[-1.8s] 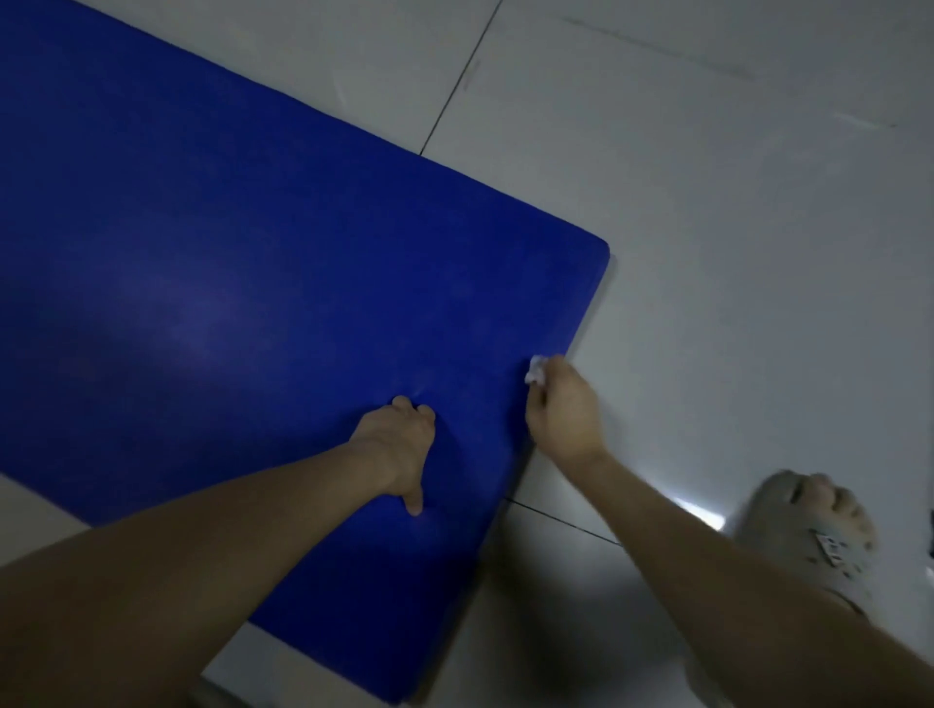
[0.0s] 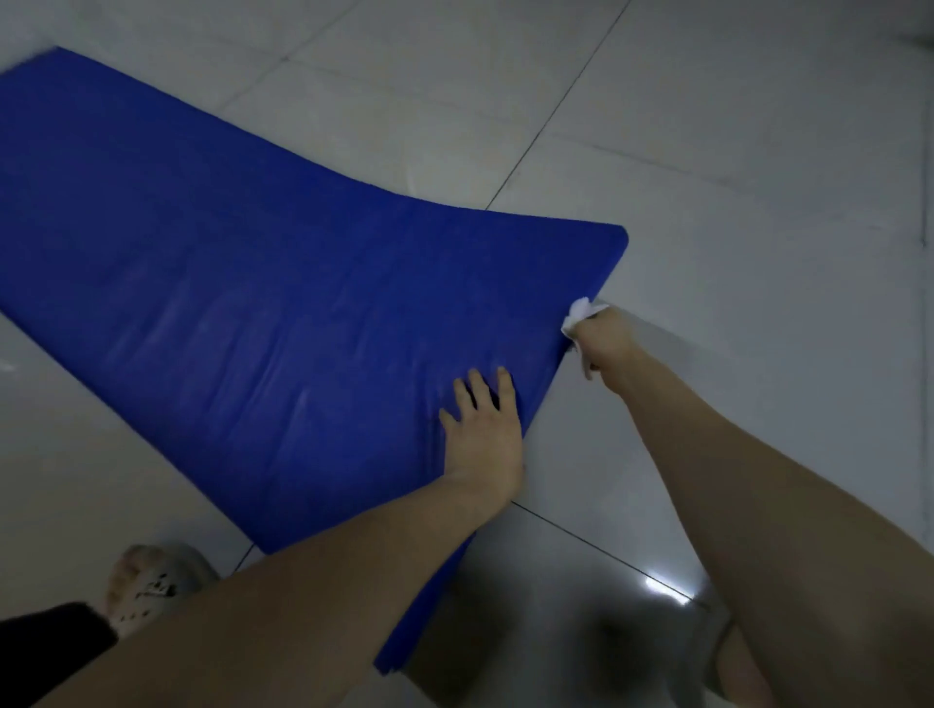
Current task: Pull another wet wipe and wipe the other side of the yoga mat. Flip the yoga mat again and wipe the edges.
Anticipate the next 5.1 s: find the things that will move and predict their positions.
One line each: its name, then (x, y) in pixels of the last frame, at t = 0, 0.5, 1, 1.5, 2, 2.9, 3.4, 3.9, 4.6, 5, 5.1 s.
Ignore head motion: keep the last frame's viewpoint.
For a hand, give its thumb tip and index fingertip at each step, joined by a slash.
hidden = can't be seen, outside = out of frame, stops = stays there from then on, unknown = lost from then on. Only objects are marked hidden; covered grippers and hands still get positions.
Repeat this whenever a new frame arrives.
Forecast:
blue yoga mat: (255, 285) (134, 285) (42, 286) (285, 49) outside outside (809, 69) outside outside outside outside
white wet wipe: (581, 317) (563, 261) (515, 120) outside hidden hidden hidden hidden outside (897, 474) (845, 414)
left hand: (517, 456)/(497, 365) (453, 404)/(460, 325) (336, 389)/(336, 251) outside unknown
right hand: (580, 311)/(577, 339) (583, 215)/(557, 276) (495, 121)/(487, 111) unknown

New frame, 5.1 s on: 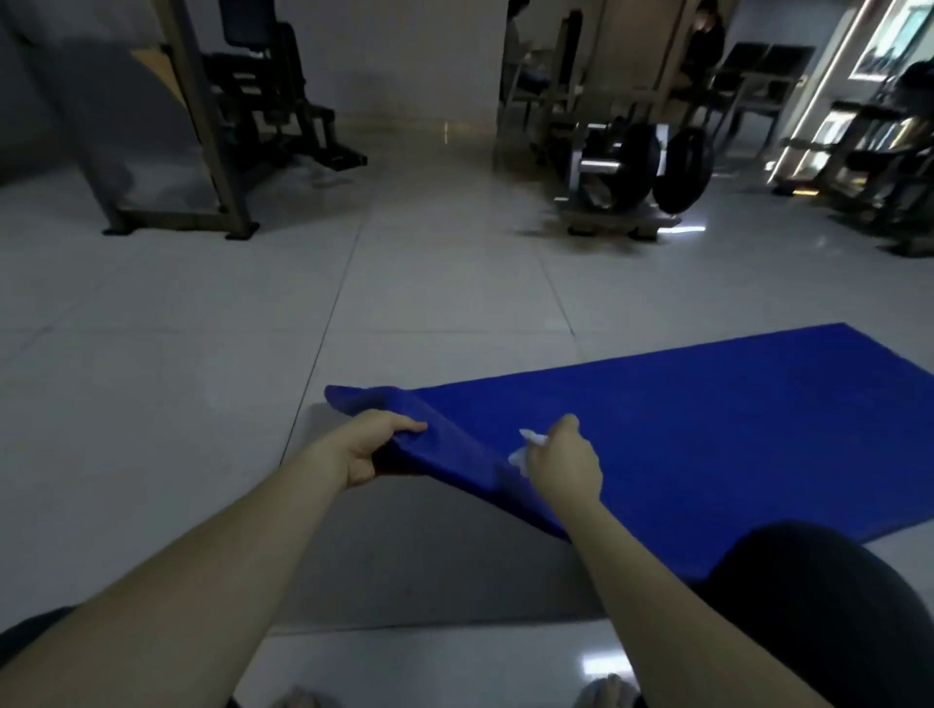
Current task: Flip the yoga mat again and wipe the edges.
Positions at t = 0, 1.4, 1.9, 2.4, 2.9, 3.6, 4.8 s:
blue yoga mat: (671, 438) (628, 471) stops
white wet wipe: (525, 451) (378, 586) (475, 579) (456, 577) (414, 580) (502, 562) (502, 566)
left hand: (429, 433)/(420, 430) (391, 559)/(387, 548) (404, 569)/(387, 539) (402, 569)/(387, 542) (401, 567)/(385, 539) (402, 565)/(389, 543) (410, 550)/(405, 544)
right hand: (528, 444)/(550, 444) (377, 614)/(379, 604) (475, 582)/(474, 582) (451, 585)/(456, 577) (407, 596)/(409, 590) (491, 575)/(494, 569) (487, 580)/(495, 566)

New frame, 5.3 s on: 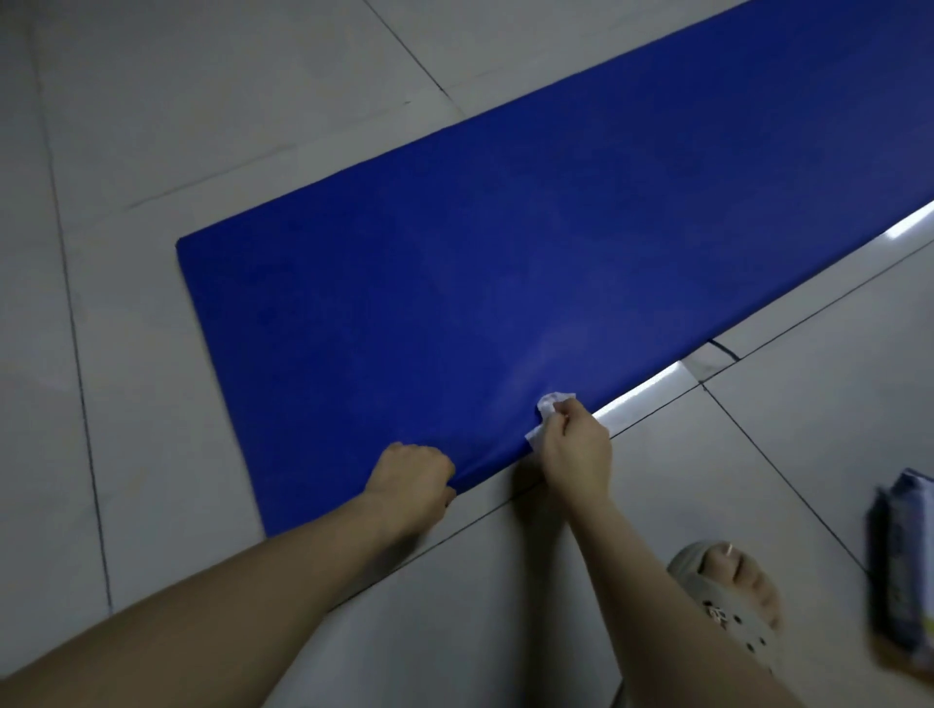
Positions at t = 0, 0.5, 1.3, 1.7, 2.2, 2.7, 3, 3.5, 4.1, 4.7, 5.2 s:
blue yoga mat: (584, 241) (535, 271) (531, 278) (531, 278) (531, 278) (531, 278) (531, 278) (531, 278) (494, 281) (448, 282) (448, 282)
white wet wipe: (549, 409) (378, 489) (381, 494) (493, 437) (551, 406) (477, 432) (538, 410) (599, 382) (516, 414) (510, 412) (478, 426)
left hand: (448, 480)/(426, 488) (364, 516)/(336, 506) (371, 514)/(352, 495) (369, 516)/(356, 489) (369, 516)/(356, 494) (366, 515)/(354, 493) (370, 516)/(354, 497) (475, 472)/(451, 457) (420, 478)/(398, 482) (397, 502)/(387, 475) (403, 498)/(394, 471)
right hand: (555, 399)/(547, 405) (383, 507)/(382, 501) (393, 519)/(392, 515) (494, 449)/(497, 443) (548, 415)/(558, 410) (470, 448)/(475, 434) (535, 420)/(542, 413) (591, 392)/(604, 382) (512, 420)/(515, 423) (502, 438)/(510, 433) (466, 442)/(472, 433)

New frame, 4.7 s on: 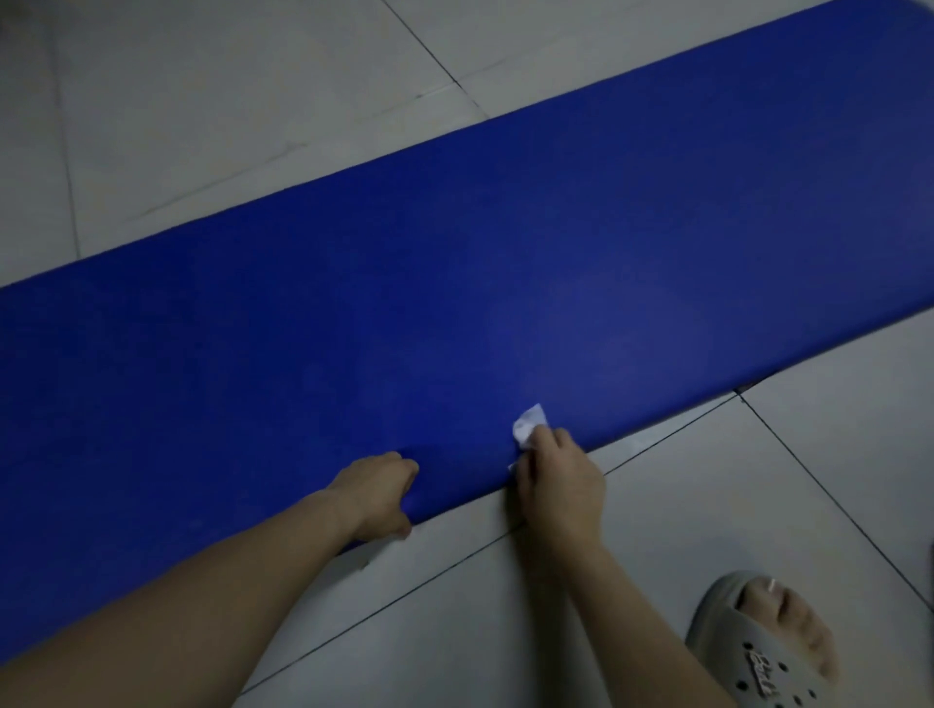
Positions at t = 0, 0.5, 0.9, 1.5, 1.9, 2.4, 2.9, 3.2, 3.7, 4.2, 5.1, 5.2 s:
blue yoga mat: (452, 292) (452, 292) (452, 292) (452, 292) (452, 292) (452, 292) (452, 292) (452, 292) (452, 292) (452, 292) (435, 295) (414, 313)
white wet wipe: (527, 428) (493, 444) (433, 482) (483, 461) (446, 478) (577, 417) (565, 427) (445, 485) (541, 442) (596, 413) (446, 473) (408, 506)
left hand: (408, 523)/(397, 495) (414, 519)/(405, 490) (420, 504)/(408, 495) (415, 515)/(409, 487) (417, 515)/(411, 488) (415, 515)/(408, 490) (414, 516)/(406, 495) (420, 513)/(408, 489) (415, 515)/(408, 489) (455, 507)/(412, 487) (384, 504)/(365, 509) (347, 530)/(330, 530)
right hand: (518, 456)/(527, 450) (480, 460)/(486, 451) (412, 519)/(413, 510) (493, 449)/(505, 455) (467, 513)/(464, 498) (582, 428)/(588, 429) (570, 435)/(574, 441) (446, 496)/(450, 506) (538, 452)/(536, 463) (601, 416)/(603, 424) (459, 473)/(463, 481) (426, 505)/(432, 511)

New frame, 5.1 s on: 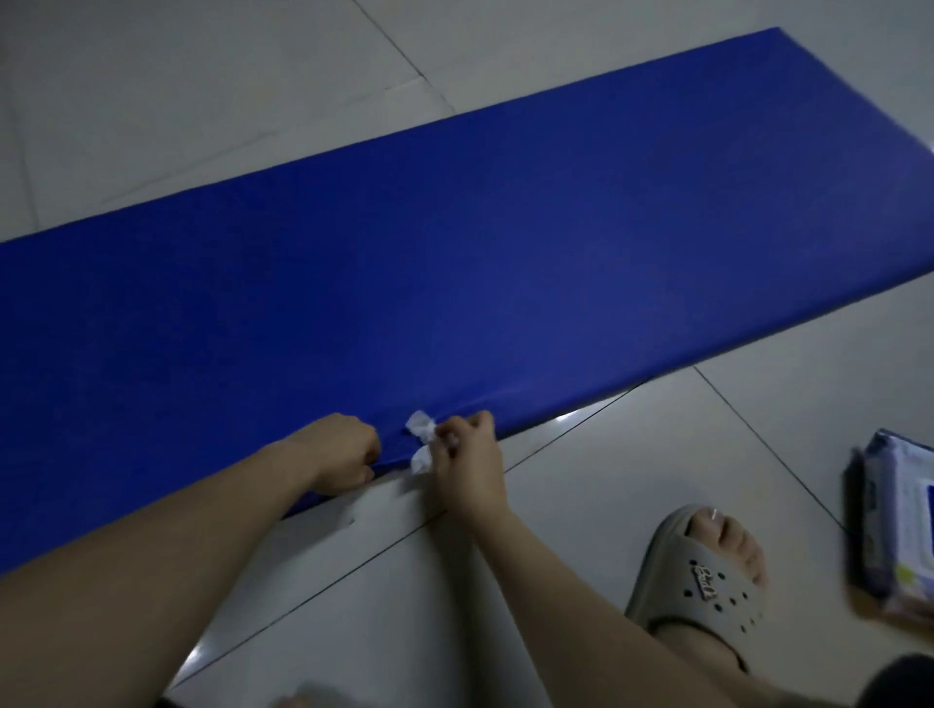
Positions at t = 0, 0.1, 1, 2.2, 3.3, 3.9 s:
blue yoga mat: (409, 270) (389, 287) (378, 293) stops
white wet wipe: (423, 435) (389, 467) (465, 421) (450, 428) (392, 476) (452, 427)
left hand: (366, 467)/(349, 470) (331, 494)/(316, 492) (354, 514)/(334, 481) (354, 516)/(338, 479) (353, 512)/(333, 480) (353, 515)/(331, 482)
right hand: (436, 434)/(439, 442) (406, 464)/(411, 471) (471, 440)/(465, 440) (442, 435)/(449, 433) (392, 489)/(400, 479) (448, 439)/(456, 425)

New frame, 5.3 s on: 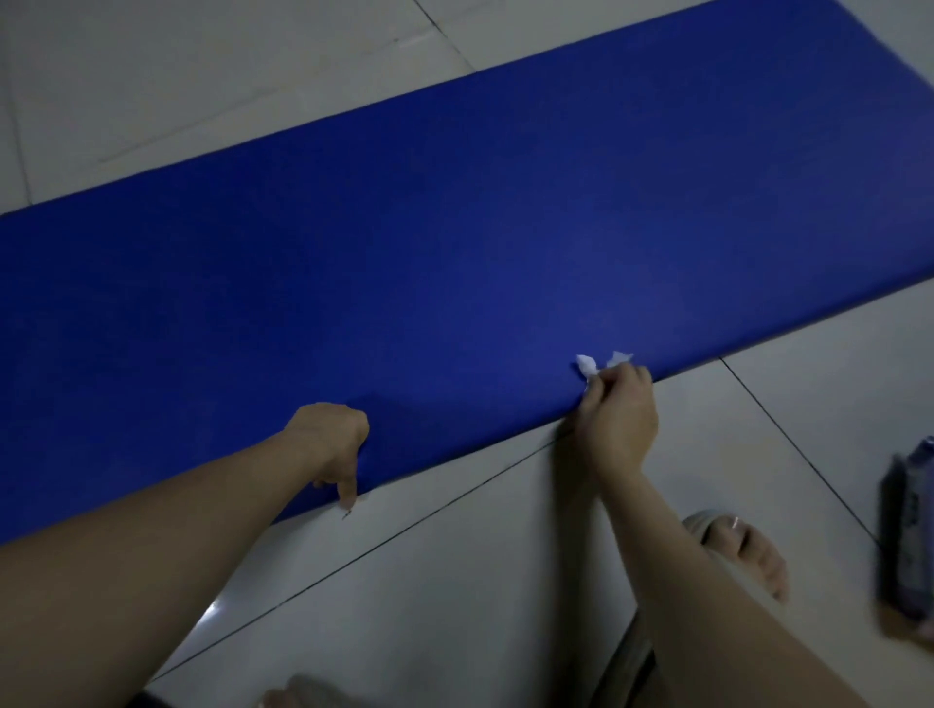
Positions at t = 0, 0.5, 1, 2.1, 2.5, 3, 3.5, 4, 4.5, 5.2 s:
blue yoga mat: (387, 263) (407, 249) (408, 244) (279, 292) stops
white wet wipe: (600, 366) (565, 383) (559, 383) (406, 444) (436, 427) (368, 435) (487, 399) (352, 436) (375, 425) (395, 414)
left hand: (354, 508)/(333, 476) (503, 445)/(470, 427) (489, 417)/(467, 424) (346, 485)/(327, 460) (346, 484)/(332, 456) (349, 491)/(335, 455) (344, 487)/(331, 456) (357, 481)/(348, 438) (350, 477)/(337, 445) (348, 481)/(339, 451)
right hand: (600, 372)/(598, 385) (560, 393)/(566, 398) (551, 365)/(560, 399) (412, 452)/(414, 457) (439, 448)/(449, 439) (373, 453)/(375, 420) (484, 412)/(495, 406) (353, 456)/(351, 440) (378, 440)/(383, 426) (394, 426)/(408, 420)

